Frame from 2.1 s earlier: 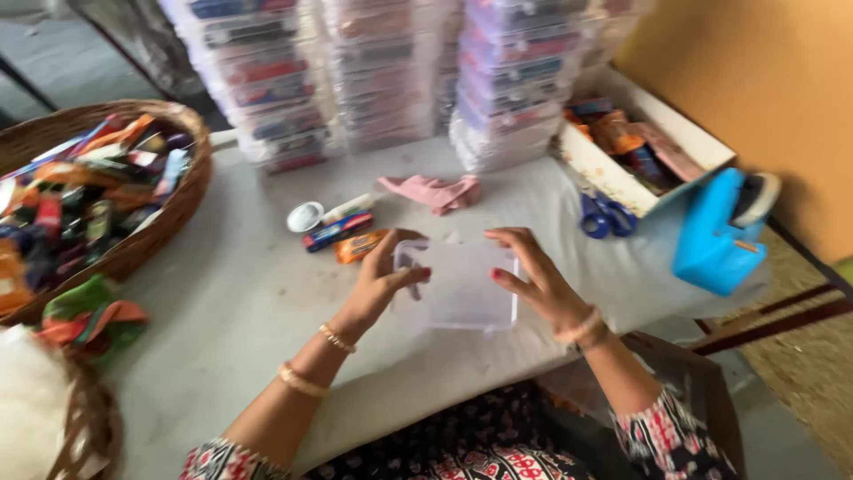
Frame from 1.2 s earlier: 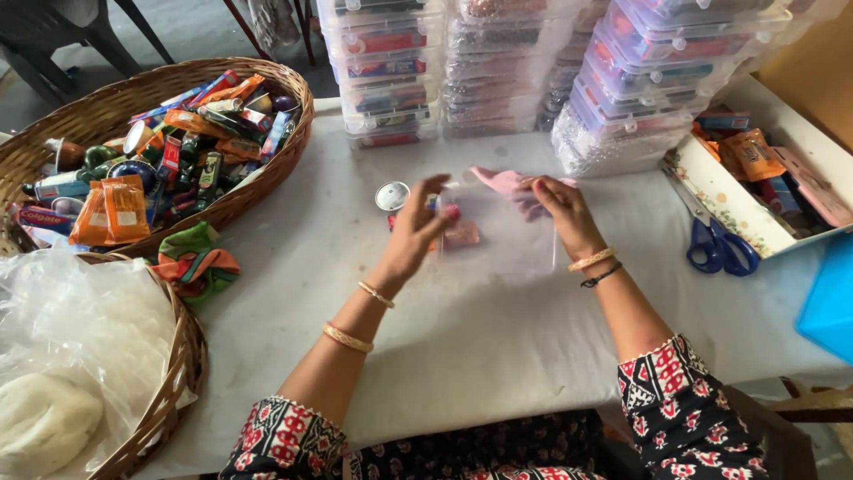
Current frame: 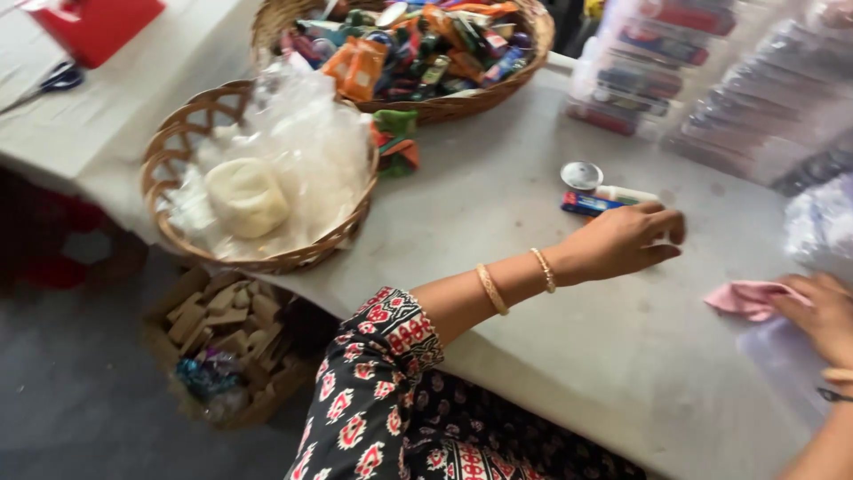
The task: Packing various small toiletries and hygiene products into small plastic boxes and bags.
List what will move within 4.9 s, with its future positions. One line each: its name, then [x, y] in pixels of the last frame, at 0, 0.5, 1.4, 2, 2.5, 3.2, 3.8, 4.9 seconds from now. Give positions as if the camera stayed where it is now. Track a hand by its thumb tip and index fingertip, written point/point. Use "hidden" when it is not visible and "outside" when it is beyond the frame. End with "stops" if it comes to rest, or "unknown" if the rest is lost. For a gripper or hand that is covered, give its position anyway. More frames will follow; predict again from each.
clear plastic box with lid: [786, 363] [829, 386] stops
pink cloth: [749, 300] [696, 276] [744, 293] stops
small clear plastic bag: hidden hidden [310, 85] [320, 102] [354, 121] [607, 136] [632, 198] [620, 213]
left hand: [679, 256]/[675, 239] [422, 155]/[419, 136] [308, 130]/[298, 126] [309, 137]/[303, 116] [299, 130]/[325, 121] [300, 131]/[286, 132] [613, 180]/[608, 164] [583, 148]/[586, 142]
right hand: [776, 298]/[771, 290] [735, 274]/[717, 265] [560, 194]/[555, 181] [317, 180]/[329, 167] [398, 82]/[383, 95] [643, 131]/[638, 119] [680, 183]/[670, 175] [658, 195]/[656, 192]

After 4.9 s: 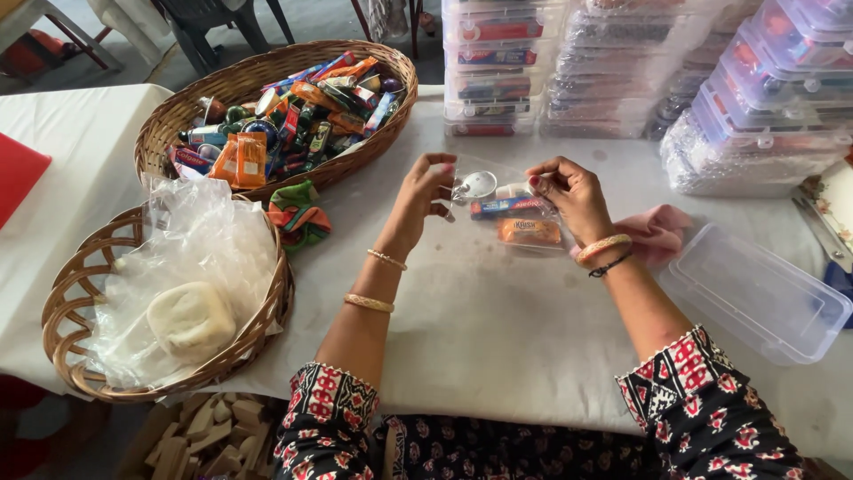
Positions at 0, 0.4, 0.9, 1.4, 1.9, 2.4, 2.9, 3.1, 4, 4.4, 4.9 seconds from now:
small clear plastic bag: [507, 207] [504, 191] [506, 173] [505, 171] [506, 173] [505, 172] [506, 168] [504, 168] [496, 173] [496, 182] [502, 201]
left hand: [448, 165]/[453, 157] [448, 173]/[436, 150] [464, 170]/[457, 154] [462, 168]/[455, 152] [461, 170]/[457, 152] [459, 169]/[454, 153] [459, 168]/[455, 155] [457, 167]/[453, 156] [443, 163]/[449, 163] [457, 167]/[443, 153] [484, 259]/[506, 176]
right hand: [531, 179]/[529, 177] [566, 151]/[565, 155] [534, 186]/[548, 162] [547, 178]/[556, 161] [548, 171]/[555, 165] [543, 170]/[551, 167] [551, 166]/[564, 168] [549, 166]/[551, 164] [548, 170]/[548, 166] [533, 174]/[515, 153] [545, 167]/[498, 201]

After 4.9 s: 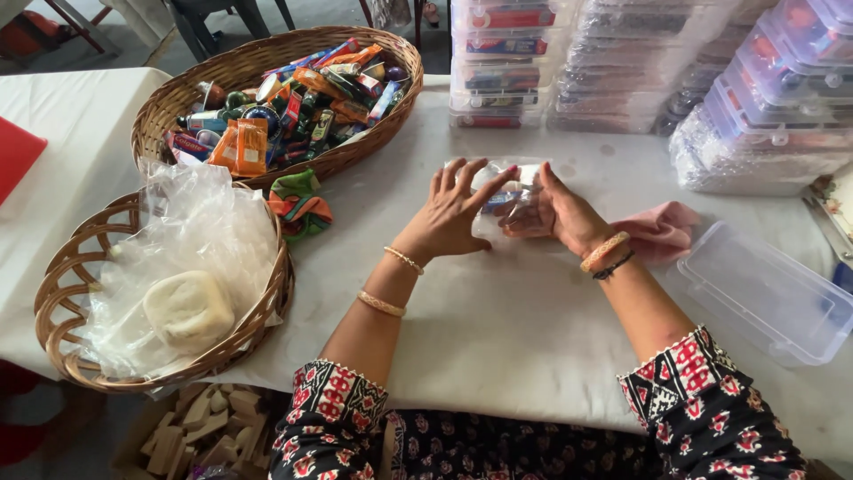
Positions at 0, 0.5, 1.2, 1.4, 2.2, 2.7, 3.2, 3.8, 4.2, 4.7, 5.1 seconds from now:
small clear plastic bag: [507, 196] [496, 185] [490, 188] [489, 188] [491, 185] [477, 180] [473, 180] [473, 174] [472, 174] [474, 183] [474, 191]
blue and red toothpaste box: [507, 201] [509, 198] [538, 184] [567, 156] [563, 180] [565, 177] [556, 178] [550, 187] [547, 180] [513, 198] [479, 208]
left hand: [487, 254]/[512, 170] [474, 244]/[489, 160] [469, 246]/[482, 163] [469, 246]/[482, 164] [483, 233]/[482, 177] [472, 206]/[467, 199] [476, 211]/[468, 202] [479, 212]/[468, 201] [477, 211]/[467, 201] [483, 219]/[473, 201] [459, 182]/[451, 171]
right hand: [551, 162]/[503, 196] [535, 191]/[537, 179] [556, 187]/[561, 172] [591, 167]/[597, 154] [591, 186]/[595, 175] [592, 183]/[596, 170] [584, 183]/[588, 170] [577, 193]/[580, 179] [574, 188]/[578, 171] [539, 197]/[538, 180] [511, 206]/[504, 187]

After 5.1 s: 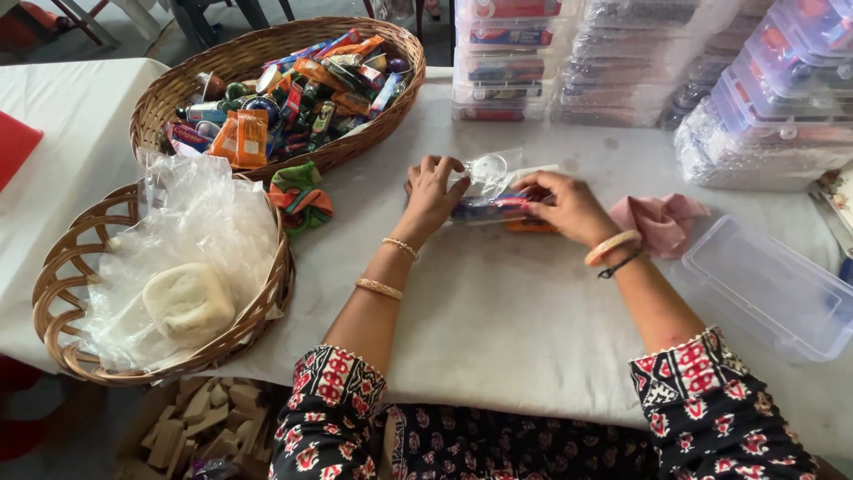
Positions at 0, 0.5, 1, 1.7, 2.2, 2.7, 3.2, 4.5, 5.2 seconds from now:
small clear plastic bag: [485, 189] [472, 196] [471, 205] [465, 207] [467, 207] [469, 206] [468, 206] [463, 211] [470, 217]
blue and red toothpaste box: [490, 207] [472, 212] [471, 224] [463, 227] stops
small white tube bottle: [536, 172] [536, 172] [536, 172] [536, 172] [536, 172] [536, 172] [553, 181] [456, 213] [459, 219]
orange packet: [532, 223] [532, 223] [532, 223] [532, 223] [532, 223] [532, 223] [532, 223] [532, 223] [551, 219]
left hand: [470, 181]/[462, 169] [450, 173]/[444, 158] [444, 185]/[445, 175] [442, 173]/[441, 168] [445, 176]/[444, 171] [446, 174]/[445, 169] [445, 172]/[444, 168] [444, 174]/[446, 170] [451, 179]/[449, 173]
right hand: [523, 205]/[516, 186] [490, 234]/[488, 196] [498, 230]/[486, 209] [506, 226]/[492, 204] [502, 225]/[494, 204] [566, 201]/[571, 189] [549, 192]/[560, 174] [489, 221]/[476, 202] [560, 236]/[564, 207]

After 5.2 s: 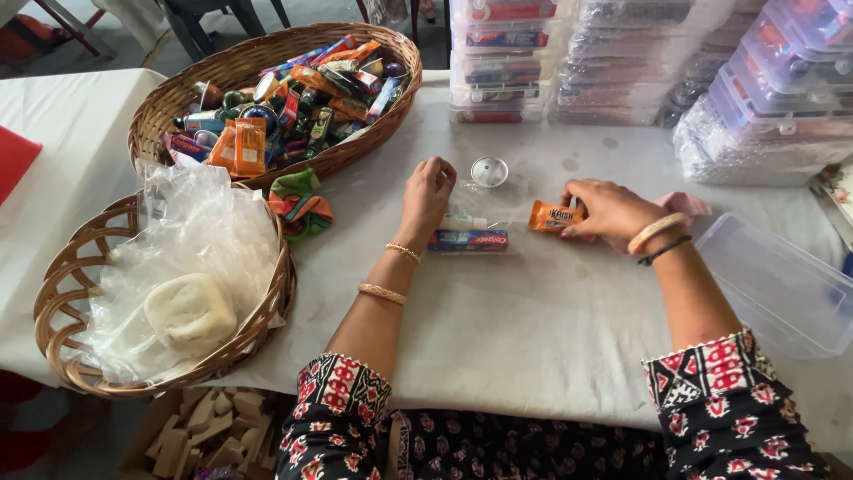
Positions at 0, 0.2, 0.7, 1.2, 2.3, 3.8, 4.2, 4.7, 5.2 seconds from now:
small clear plastic bag: [473, 217] [474, 217] [473, 218] [472, 214] [471, 217] [480, 207] [495, 197] [488, 198] [473, 201]
orange packet: [558, 219] [565, 205] [490, 200] [464, 180] stops
small blue cup with foil lid: [489, 172] [489, 172] [489, 172] [489, 172] [558, 188] hidden hidden [493, 178] [493, 178]
left hand: [453, 179]/[451, 173] [451, 179]/[451, 173] [451, 176]/[448, 173] [451, 170]/[444, 163] [462, 183]/[453, 172] [529, 240]/[514, 177] [529, 234]/[527, 184] [534, 239]/[544, 191] [537, 241]/[547, 197]
right hand: [565, 234]/[568, 205] [570, 220]/[568, 198] [513, 201]/[523, 182] [534, 177]/[524, 167] [560, 172]/[551, 170] [519, 174]/[514, 167] [539, 159]/[531, 155] [646, 53]/[640, 48] [645, 215]/[652, 177]

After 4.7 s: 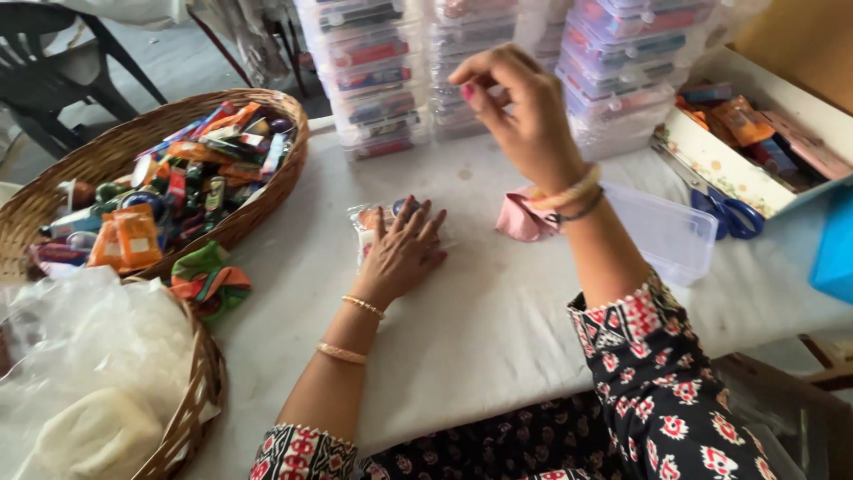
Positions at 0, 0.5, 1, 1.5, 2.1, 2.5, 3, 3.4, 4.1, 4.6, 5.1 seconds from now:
clear plastic box with lid: [656, 232] [656, 232] [656, 232] [656, 232] [584, 195] [460, 214] [444, 186] [430, 187] [446, 152] [449, 197] [442, 192]
pink cloth: [526, 216] [526, 216] [620, 201] [488, 220] [604, 180] [499, 184] [427, 195] [492, 163] [455, 187] [521, 154] [521, 154]
small clear plastic bag: [389, 229] [376, 236] [378, 236] [356, 229] stops
left hand: [445, 253]/[441, 209] [448, 255]/[444, 213] [451, 252]/[453, 221] [475, 262]/[469, 217] [474, 268]/[473, 233] [456, 250]/[433, 196] [453, 247]/[420, 192] [431, 223]/[400, 190] [398, 197]/[404, 200] [423, 217]/[403, 192] [409, 209]/[391, 184]
right hand: [465, 83]/[459, 81] [527, 207]/[521, 175] [631, 197]/[620, 186] [492, 247]/[478, 232] [622, 175]/[617, 162] [510, 174]/[506, 162] [437, 216]/[424, 198] [501, 161]/[493, 152] [454, 197]/[449, 198] [517, 134]/[514, 124] [480, 192]/[468, 174]

